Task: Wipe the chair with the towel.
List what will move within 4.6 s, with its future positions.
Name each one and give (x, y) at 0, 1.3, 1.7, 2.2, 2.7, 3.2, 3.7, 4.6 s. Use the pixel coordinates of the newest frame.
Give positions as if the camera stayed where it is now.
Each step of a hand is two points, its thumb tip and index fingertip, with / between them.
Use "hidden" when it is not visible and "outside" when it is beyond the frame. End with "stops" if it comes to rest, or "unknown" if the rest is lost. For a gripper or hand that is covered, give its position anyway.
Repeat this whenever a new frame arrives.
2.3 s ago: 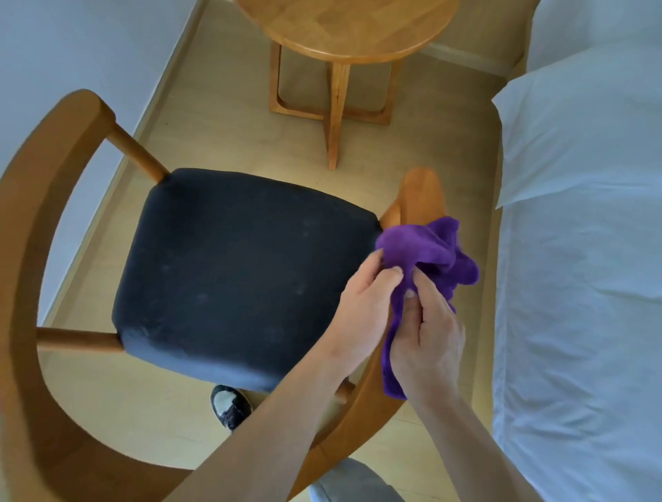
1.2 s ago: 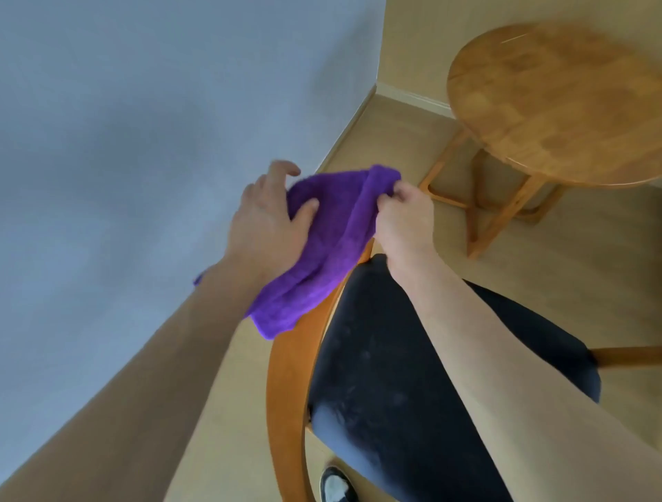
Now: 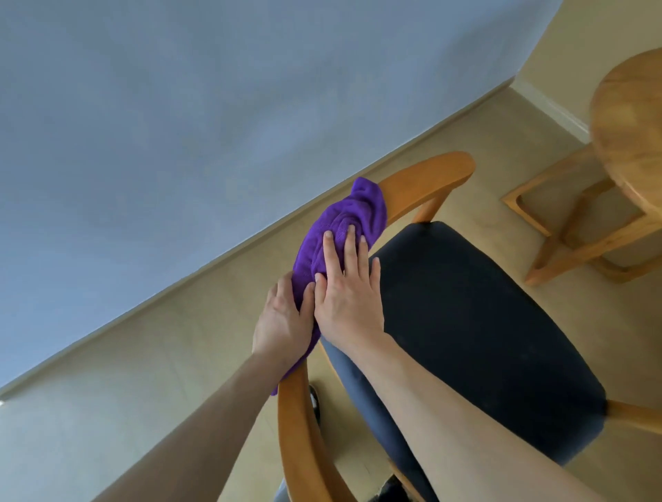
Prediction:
purple towel: (326, 243) (289, 310) (286, 305) (289, 298) (276, 426) (282, 471) outside outside
left hand: (311, 284)/(304, 280) (284, 340)/(289, 357) (279, 333)/(290, 353) (282, 320)/(294, 340) (277, 468)/(307, 457) outside/(311, 479) outside outside
right hand: (322, 273)/(334, 234) (292, 326)/(284, 284) (290, 317)/(284, 276) (292, 304)/(289, 264) (282, 440)/(271, 384) (295, 471)/(276, 411) outside outside

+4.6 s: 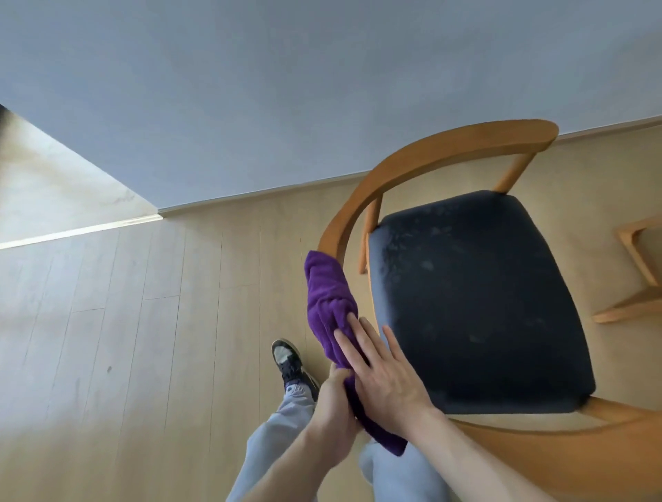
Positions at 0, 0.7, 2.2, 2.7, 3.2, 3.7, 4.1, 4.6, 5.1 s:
purple towel: (336, 326) (322, 281) (523, 451) (655, 408) (544, 435) (356, 366) (333, 309) (351, 344) (397, 407)
left hand: (356, 377)/(368, 355) (326, 315)/(319, 311) (523, 494)/(514, 411) outside/(656, 396) (486, 461)/(526, 418) (351, 358)/(374, 344) (318, 317)/(349, 277) (328, 348)/(320, 333) (377, 387)/(356, 399)
right hand: (357, 374)/(344, 328) (336, 319)/(335, 284) (529, 483)/(550, 425) outside (511, 468)/(556, 436) (349, 375)/(387, 355) (323, 332)/(349, 309) (380, 376)/(371, 391) (414, 406)/(427, 404)

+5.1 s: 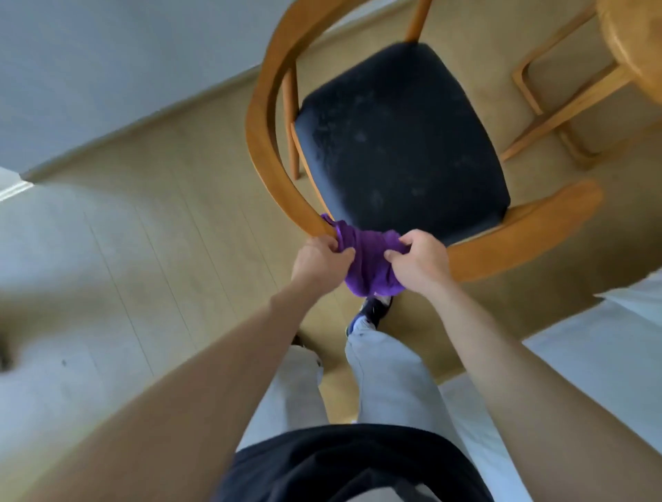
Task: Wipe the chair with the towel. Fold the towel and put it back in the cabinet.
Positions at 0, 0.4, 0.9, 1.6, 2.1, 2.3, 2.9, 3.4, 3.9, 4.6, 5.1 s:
purple towel: (370, 259) (425, 266) (375, 262) (385, 245) (451, 157) (449, 120) outside hidden hidden hidden hidden
left hand: (349, 250)/(334, 263) (386, 267)/(373, 282) (340, 247)/(334, 266) (340, 225)/(327, 228) (494, 134)/(485, 113) outside unknown
right hand: (384, 252)/(393, 249) (468, 258)/(473, 251) (404, 255)/(413, 244) (448, 230)/(441, 224) (529, 57)/(461, 102) (469, 114)/(448, 104) outside unknown

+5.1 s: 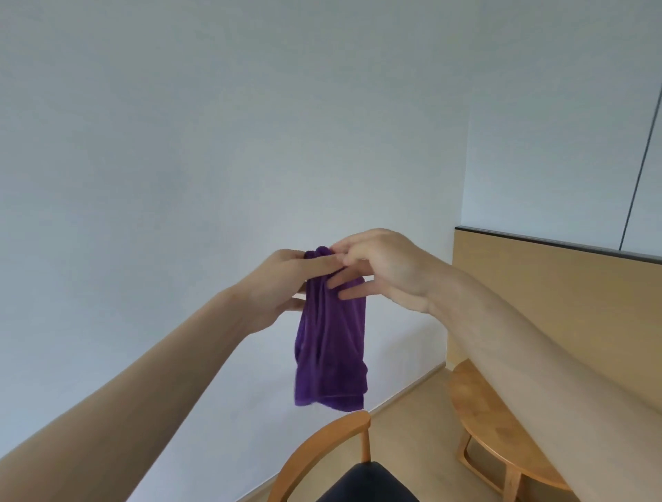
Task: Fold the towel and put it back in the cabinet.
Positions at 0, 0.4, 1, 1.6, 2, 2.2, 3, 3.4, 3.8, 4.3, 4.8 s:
purple towel: (332, 331) (302, 332) (189, 342) outside outside outside outside outside outside outside outside
left hand: (345, 264)/(349, 275) (291, 284)/(304, 274) (128, 320)/(126, 313) outside outside outside outside outside outside outside outside
right hand: (346, 267)/(326, 274) (335, 311)/(324, 288) (212, 294)/(214, 287) outside outside outside outside outside outside outside outside

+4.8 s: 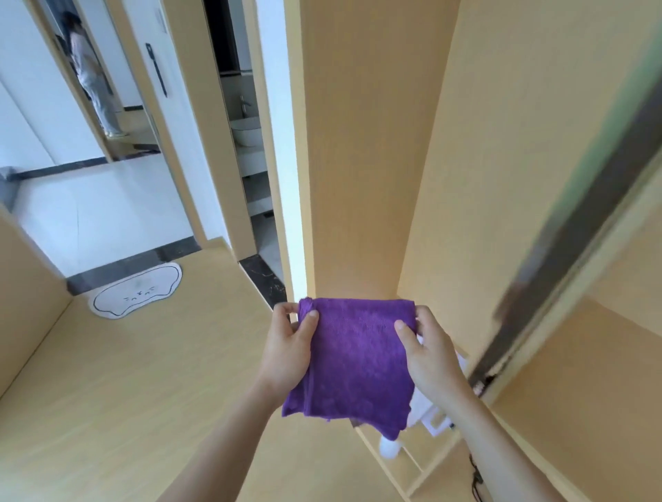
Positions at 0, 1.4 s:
purple towel: (355, 362) (388, 346)
left hand: (312, 309)/(310, 311) (382, 331)/(387, 323)
right hand: (399, 320)/(395, 320) (410, 355)/(418, 355)

